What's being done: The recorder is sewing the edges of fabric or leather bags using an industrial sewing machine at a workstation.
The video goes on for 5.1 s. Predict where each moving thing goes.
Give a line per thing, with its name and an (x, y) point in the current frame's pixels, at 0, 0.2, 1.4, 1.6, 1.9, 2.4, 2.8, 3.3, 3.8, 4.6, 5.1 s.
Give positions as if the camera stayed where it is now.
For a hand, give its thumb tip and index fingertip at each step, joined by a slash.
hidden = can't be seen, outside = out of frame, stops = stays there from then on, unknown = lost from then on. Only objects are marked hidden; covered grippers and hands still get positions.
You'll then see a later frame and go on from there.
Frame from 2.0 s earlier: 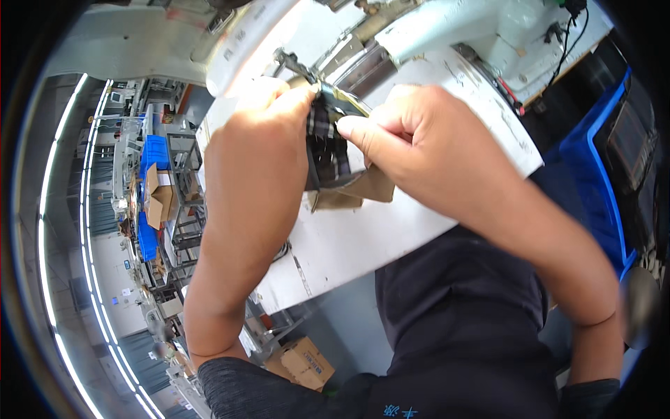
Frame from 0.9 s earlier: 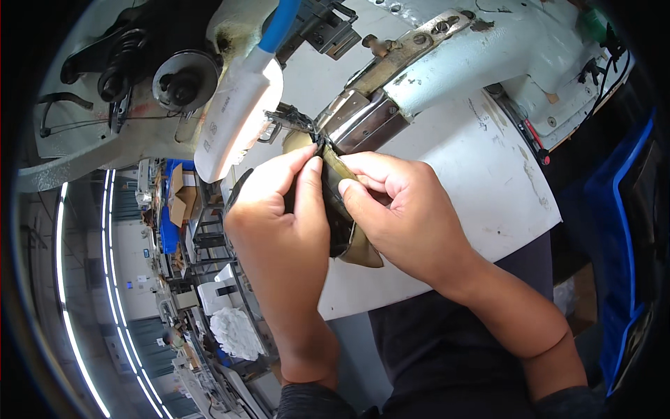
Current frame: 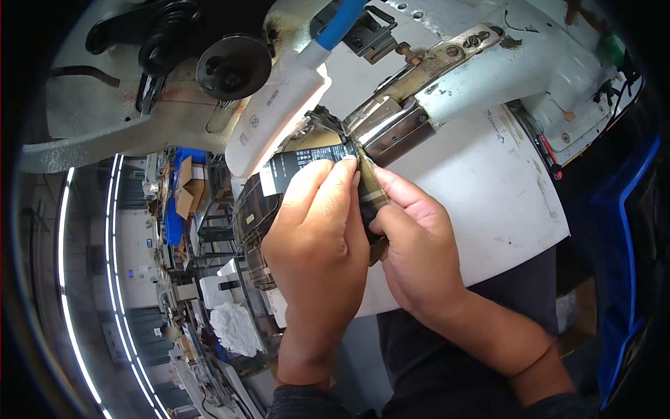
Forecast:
khaki pouch with plaid lining: (351, 183) (340, 183) (346, 192) (349, 201) (351, 214) (390, 228) (349, 176) (355, 218) (328, 191) (359, 165) (326, 200)
red-handled thread snips: (549, 155) (549, 155) (549, 155) (549, 155) (549, 155) (549, 155) (549, 155) (549, 155) (549, 155) (547, 157) (553, 136)
left hand: (351, 181)/(350, 159) (351, 175)/(347, 153) (317, 190)/(345, 162) (327, 193)/(347, 162) (327, 172)/(344, 147) (358, 172)/(352, 163) (363, 210)/(354, 181) (322, 227)/(322, 196) (295, 195)/(292, 165) (328, 155)/(347, 149) (312, 226)/(319, 211)
right hand: (373, 210)/(350, 161) (374, 198)/(349, 157) (378, 187)/(382, 190) (376, 189)/(374, 186) (374, 164)/(379, 169) (382, 172)/(406, 187) (376, 175)/(377, 185) (373, 185)/(366, 188) (374, 173)/(367, 181) (546, 159)/(549, 142) (563, 155)/(564, 137)

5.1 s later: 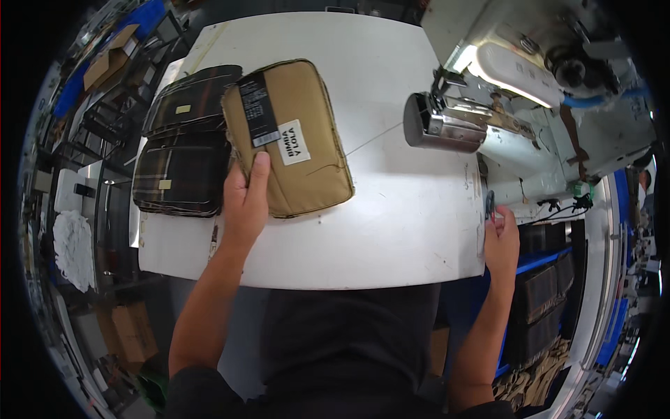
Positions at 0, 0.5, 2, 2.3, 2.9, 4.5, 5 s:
khaki pouch with plaid lining: (291, 139) (295, 137) (339, 225) (364, 276) (357, 248) (336, 234) (336, 234)
khaki and plaid fabric panel: hidden hidden hidden hidden hidden (153, 109) (349, 319)
red-handled thread snips: (491, 207) (405, 172) (495, 202) (493, 209) (493, 222) stops
left hand: (261, 156)/(271, 145) (263, 150)/(277, 144) (322, 283)/(327, 267) (353, 276)/(371, 254) (375, 198)/(361, 195) (117, 98)/(124, 74) (273, 325)/(297, 308)
right hand: (489, 223)/(494, 212) (397, 181)/(396, 177) (489, 219)/(496, 205) (492, 222)/(498, 203) (404, 285)/(405, 276) (443, 286)/(446, 271) (414, 344)/(434, 316)

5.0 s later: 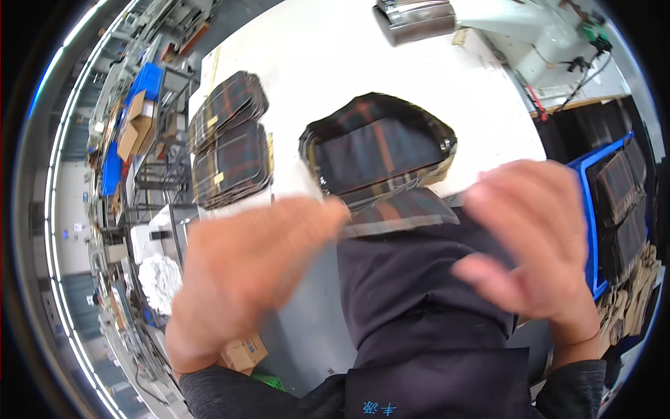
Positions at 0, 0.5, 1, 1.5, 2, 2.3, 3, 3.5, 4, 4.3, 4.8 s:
khaki pouch with plaid lining: (377, 149) (377, 149) (377, 149) (377, 149) (362, 236) (359, 237) (362, 234) (372, 230) (378, 226) stops
khaki and plaid fabric panel: (387, 215) (382, 236) (383, 176) (381, 186) (381, 184) (379, 183) (383, 181) (383, 183) (386, 178) stops
left hand: (310, 238)/(326, 210) (352, 256)/(349, 219) (352, 152)/(354, 144) (351, 143)/(352, 137) (353, 141)/(344, 138) (350, 140)/(339, 140) (353, 138)/(350, 126) (350, 138)/(353, 130) (346, 136)/(350, 131) stops
right hand: (478, 240)/(480, 188) (436, 249)/(406, 210) (412, 143)/(407, 144) (399, 138)/(404, 136) (404, 137)/(409, 125) (400, 135)/(412, 126) (404, 132)/(418, 127) (427, 143)/(433, 133) (438, 135)/(435, 128) (435, 136)/(438, 131) (431, 131)/(448, 130)

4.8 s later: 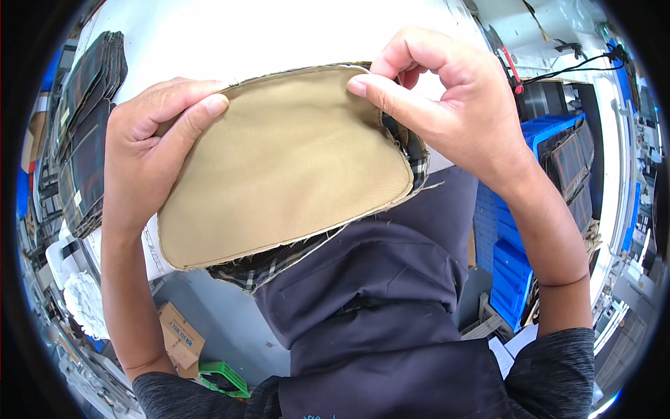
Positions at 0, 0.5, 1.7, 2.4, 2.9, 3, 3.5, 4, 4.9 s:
khaki pouch with plaid lining: (283, 260) (293, 251) (170, 56) outside (203, 32) (209, 14) outside hidden outside
khaki and plaid fabric panel: (285, 168) (265, 168) outside outside hidden hidden hidden hidden hidden
right hand: (360, 89)/(387, 89) (351, 84)/(357, 79) outside unknown

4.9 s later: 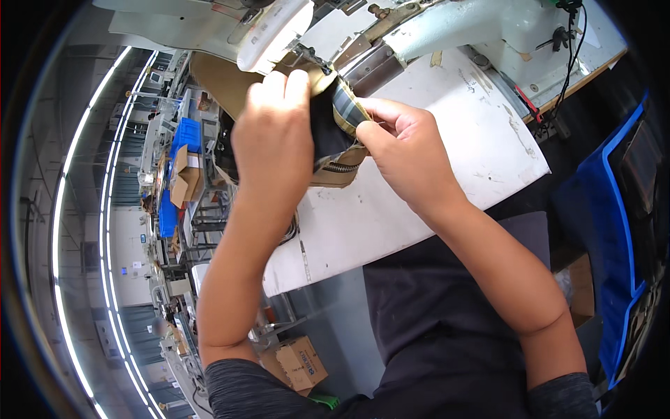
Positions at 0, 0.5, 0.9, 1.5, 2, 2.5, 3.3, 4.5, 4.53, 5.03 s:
khaki pouch with plaid lining: (330, 141) (323, 144) (328, 137) (344, 133) (349, 130) (363, 146) (347, 134) (330, 156) (333, 152) (330, 145)
khaki and plaid fabric panel: (236, 84) (243, 83) (231, 95) (239, 140) (244, 152) (272, 134) (258, 125) (305, 80) (305, 79) (306, 70)
left hand: (298, 108)/(304, 84) (294, 112)/(319, 86) (300, 105)/(329, 82) (320, 95)/(327, 83) (335, 100)/(333, 88) (347, 131)/(347, 110) (333, 107)/(337, 89) (309, 110)/(327, 91) (312, 112)/(329, 91) (308, 103)/(327, 85)
right hand: (360, 125)/(336, 110) (364, 129)/(342, 110) (373, 123)/(349, 102) (365, 117)/(348, 97) (349, 105)/(341, 98) (376, 128)/(363, 112) (357, 103)/(345, 95) (356, 111)/(352, 112) (358, 114)/(354, 115) (351, 96)/(348, 97)

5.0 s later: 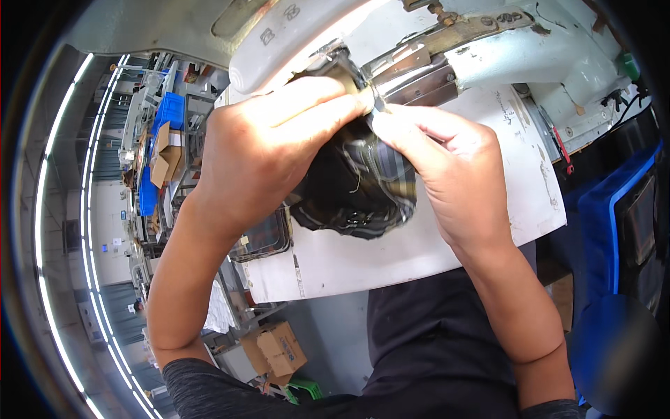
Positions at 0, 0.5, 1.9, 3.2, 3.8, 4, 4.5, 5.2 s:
khaki pouch with plaid lining: (354, 183) (368, 189) (420, 195) (358, 127) (336, 162) (343, 171) (340, 167) (354, 181)
khaki and plaid fabric panel: (330, 73) (339, 80) (338, 139) (340, 90) (308, 79) (327, 89) (326, 75) (336, 86)
left hand: (328, 122)/(358, 102) (340, 114)/(354, 98) (402, 200)/(409, 170) (328, 131)/(329, 100) (298, 132)/(327, 93) (309, 134)/(353, 107) (313, 119)/(364, 97) (341, 118)/(356, 96)
right hand: (388, 122)/(379, 116) (377, 116)/(373, 116) (432, 187)/(416, 162) (379, 131)/(395, 132) (383, 142)/(386, 128) (393, 156)/(378, 141) (397, 126)/(378, 118) (381, 125)/(404, 129)

